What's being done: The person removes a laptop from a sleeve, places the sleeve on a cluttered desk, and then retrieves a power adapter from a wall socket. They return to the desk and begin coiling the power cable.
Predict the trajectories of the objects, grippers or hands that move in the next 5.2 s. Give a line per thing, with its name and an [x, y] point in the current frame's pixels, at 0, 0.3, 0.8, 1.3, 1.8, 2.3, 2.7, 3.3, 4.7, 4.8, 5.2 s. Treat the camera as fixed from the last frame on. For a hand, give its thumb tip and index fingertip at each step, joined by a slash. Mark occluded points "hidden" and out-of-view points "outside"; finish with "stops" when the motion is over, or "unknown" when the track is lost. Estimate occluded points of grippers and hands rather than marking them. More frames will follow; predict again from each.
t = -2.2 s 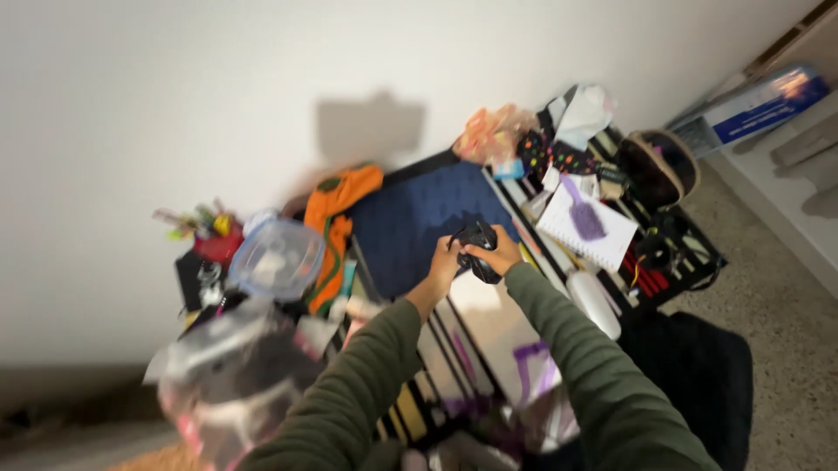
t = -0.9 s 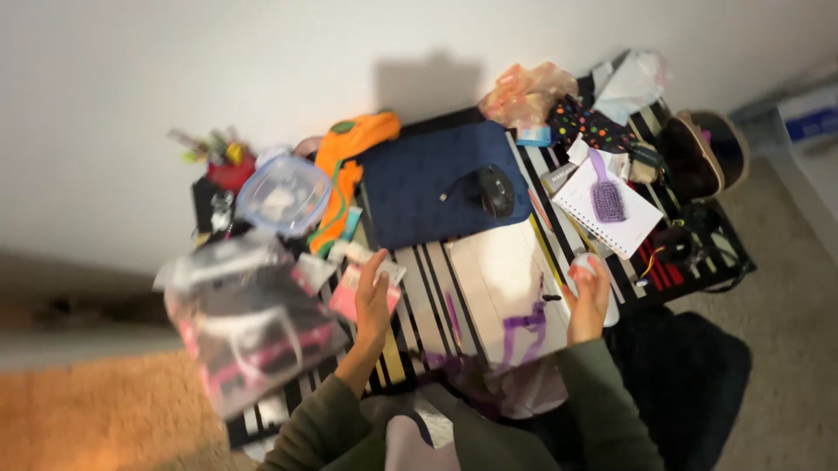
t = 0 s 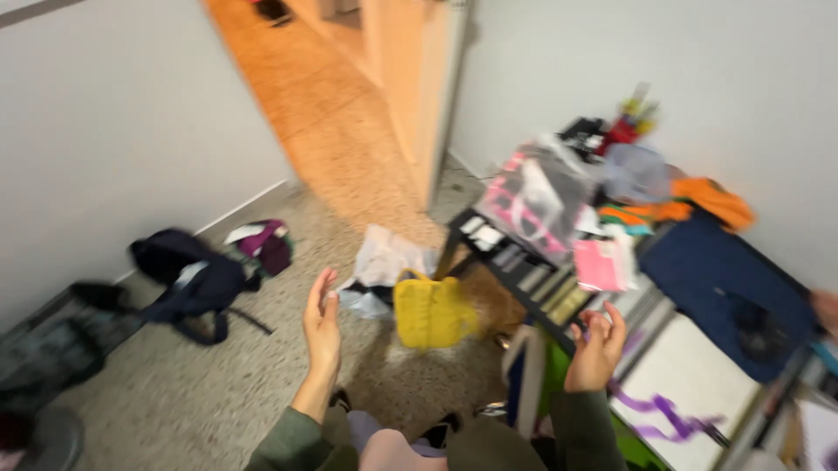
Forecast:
cream door with white knob: [422, 85] [422, 85] [422, 85] [422, 85] outside outside outside [332, 56] stops
left hand: [331, 292]/[326, 272] [164, 307]/[157, 290] [138, 226]/[147, 212] [202, 113]/[215, 108] [250, 61]/[266, 64] [275, 32]/[281, 16] [259, 38]/[246, 32] [306, 120]/[294, 127] [408, 105]/[408, 111] [412, 103]/[409, 111] [420, 108]/[418, 118]
right hand: [597, 319]/[608, 306] [465, 261]/[479, 249] [434, 190]/[444, 177] outside outside outside [370, 119]/[375, 118] [397, 107]/[401, 110] [422, 103]/[426, 105] [423, 108]/[428, 111] [425, 107]/[426, 114]

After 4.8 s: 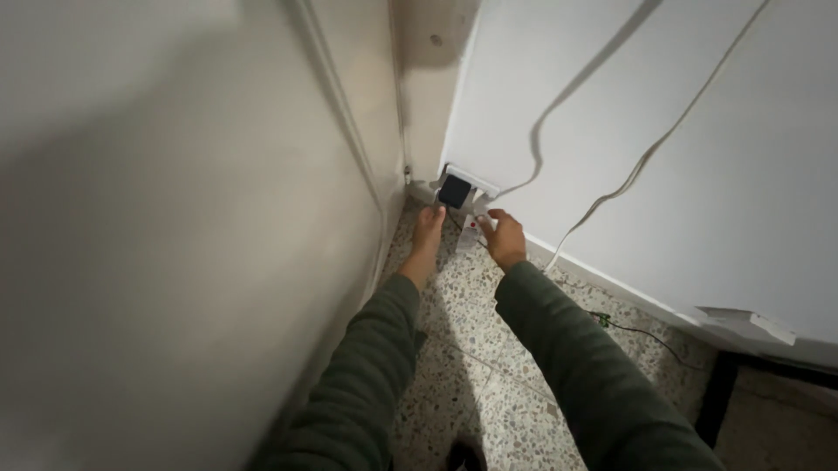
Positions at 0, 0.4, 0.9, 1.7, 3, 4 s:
black power adapter with cable: [454, 191] [450, 190] [451, 196] [513, 436] hidden hidden
left hand: [444, 206]/[429, 209] [449, 189]/[447, 202] [451, 192]/[439, 195] [497, 414]/[484, 395] unknown
right hand: [479, 217]/[489, 212] [475, 201]/[476, 209] [475, 199]/[473, 211] [475, 417]/[514, 409] unknown

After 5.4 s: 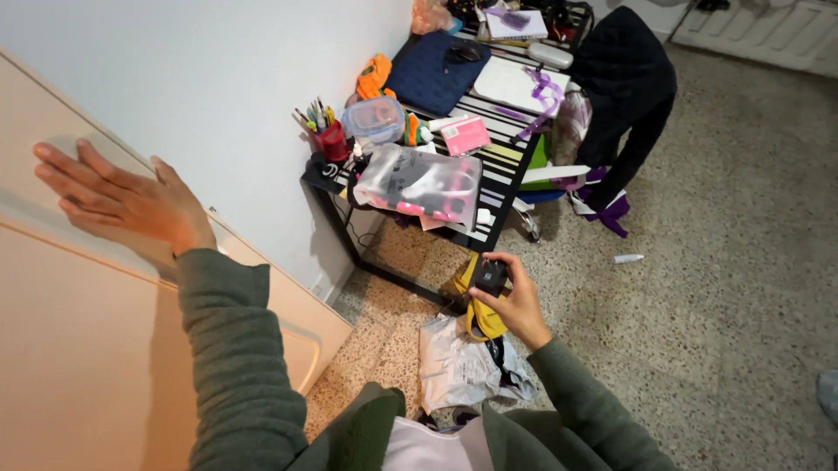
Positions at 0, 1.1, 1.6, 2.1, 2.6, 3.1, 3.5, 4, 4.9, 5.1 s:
cream door with white knob: [118, 294] [251, 349] stops
black power adapter with cable: [490, 276] [433, 283] [456, 303] [492, 285] [589, 212] [531, 178] [523, 186] [536, 189] [554, 209] [550, 198]
clear plastic container with blue-rimmed lid: [375, 119] [375, 119] [375, 119] [375, 119] [375, 119] [366, 119] [413, 67] [432, 66] stops
left hand: [155, 144]/[75, 143] [446, 270]/[423, 278] [459, 291]/[439, 299] [492, 269]/[470, 288] [596, 198]/[568, 225] [533, 165]/[518, 195] [522, 175]/[510, 201] [533, 179]/[527, 205] [546, 203]/[546, 225] [545, 190]/[546, 213]
right hand: [472, 293]/[487, 259] [701, 260]/[713, 217] [691, 215]/[679, 202] [556, 163]/[548, 160] [410, 123]/[406, 129] [375, 111]/[377, 119] [421, 60]/[425, 63] [355, 144]/[349, 146] [319, 136]/[318, 135] [328, 142]/[324, 144]

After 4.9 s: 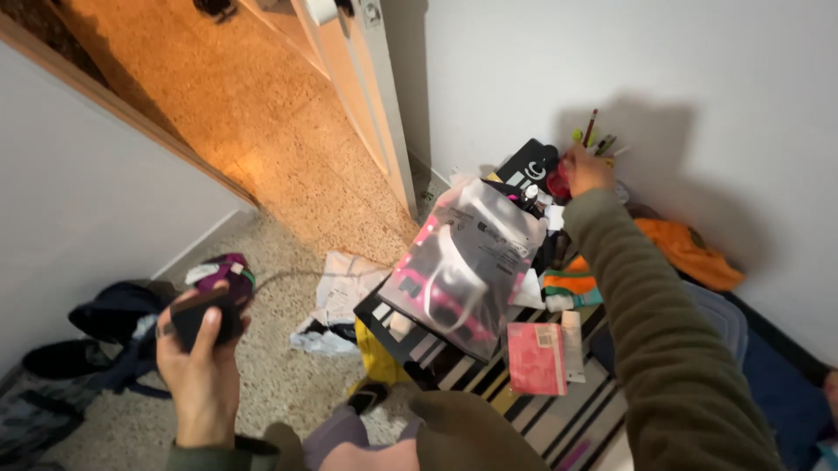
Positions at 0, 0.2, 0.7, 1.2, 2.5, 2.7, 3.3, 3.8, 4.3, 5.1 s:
black power adapter with cable: [206, 321] [212, 318] [190, 328] [197, 285] [186, 453] [128, 449] outside outside [92, 433] outside
left hand: [214, 312]/[191, 298] [220, 315]/[193, 300] [202, 324]/[175, 305] [209, 304]/[217, 235] [183, 468]/[222, 434] [117, 456]/[166, 430] outside/[166, 459] outside [84, 413]/[124, 356] [238, 462]/outside
right hand: [567, 162]/[571, 162] [564, 177]/[564, 172] [587, 112]/[573, 109] [365, 170]/[358, 148] outside/[159, 433] outside/[188, 462] outside/[307, 462] [330, 437]/[332, 426] outside [370, 413]/[359, 400]

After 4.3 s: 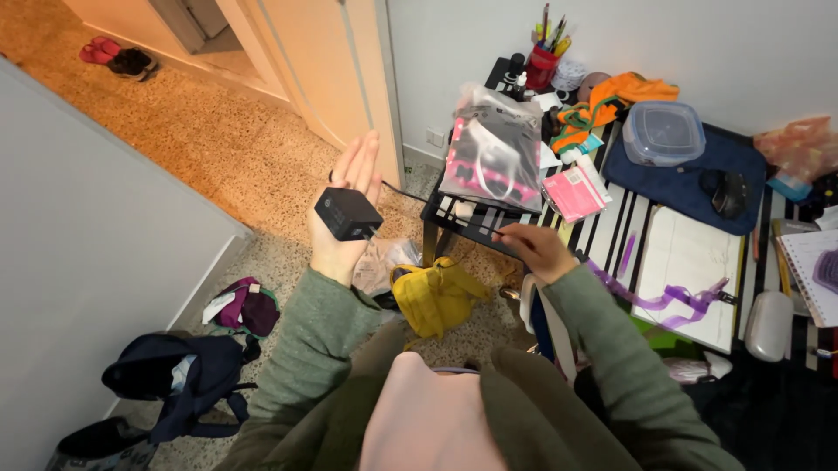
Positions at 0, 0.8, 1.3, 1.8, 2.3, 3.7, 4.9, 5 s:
black power adapter with cable: [348, 213] [438, 262] [428, 231] [452, 272] [427, 168] [532, 224] [518, 258] [512, 259]
left hand: [348, 186]/[360, 141] [453, 211]/[474, 215] [432, 206]/[449, 174] [457, 200]/[466, 234] [420, 140]/[424, 116] [568, 199]/[588, 173] [561, 189]/[577, 228] [553, 187]/[579, 244]
right hand: [502, 237]/[495, 238] [504, 201]/[491, 199] [519, 260]/[492, 248] [477, 213]/[468, 204] [514, 230]/[505, 218] [579, 211]/[599, 212] [563, 212]/[565, 199] [559, 210]/[562, 201]

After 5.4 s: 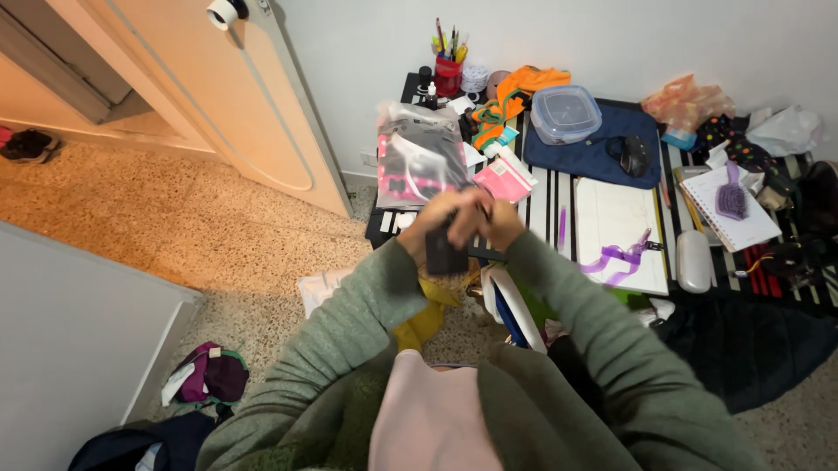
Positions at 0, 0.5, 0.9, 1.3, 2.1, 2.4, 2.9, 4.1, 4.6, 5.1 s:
black power adapter with cable: [445, 251] [390, 205] [367, 185] [443, 276] [454, 247] [460, 291] [457, 239] [453, 261] [452, 314] [446, 283]
left hand: [470, 194]/[490, 211] [379, 150]/[379, 113] [352, 135]/[333, 96] [492, 211]/[503, 249] [477, 195]/[496, 195] [498, 213]/[521, 275] [459, 175]/[482, 184] [447, 201]/[477, 198] [504, 251]/[505, 279] [452, 211]/[482, 241]
right hand: [468, 214]/[470, 211] [501, 217]/[489, 236] [498, 241]/[502, 244] [525, 170]/[534, 176] [497, 234]/[491, 224] [497, 198]/[506, 195] [492, 234]/[499, 240] [471, 269]/[469, 267] [482, 291]/[498, 277] [471, 262]/[464, 270]

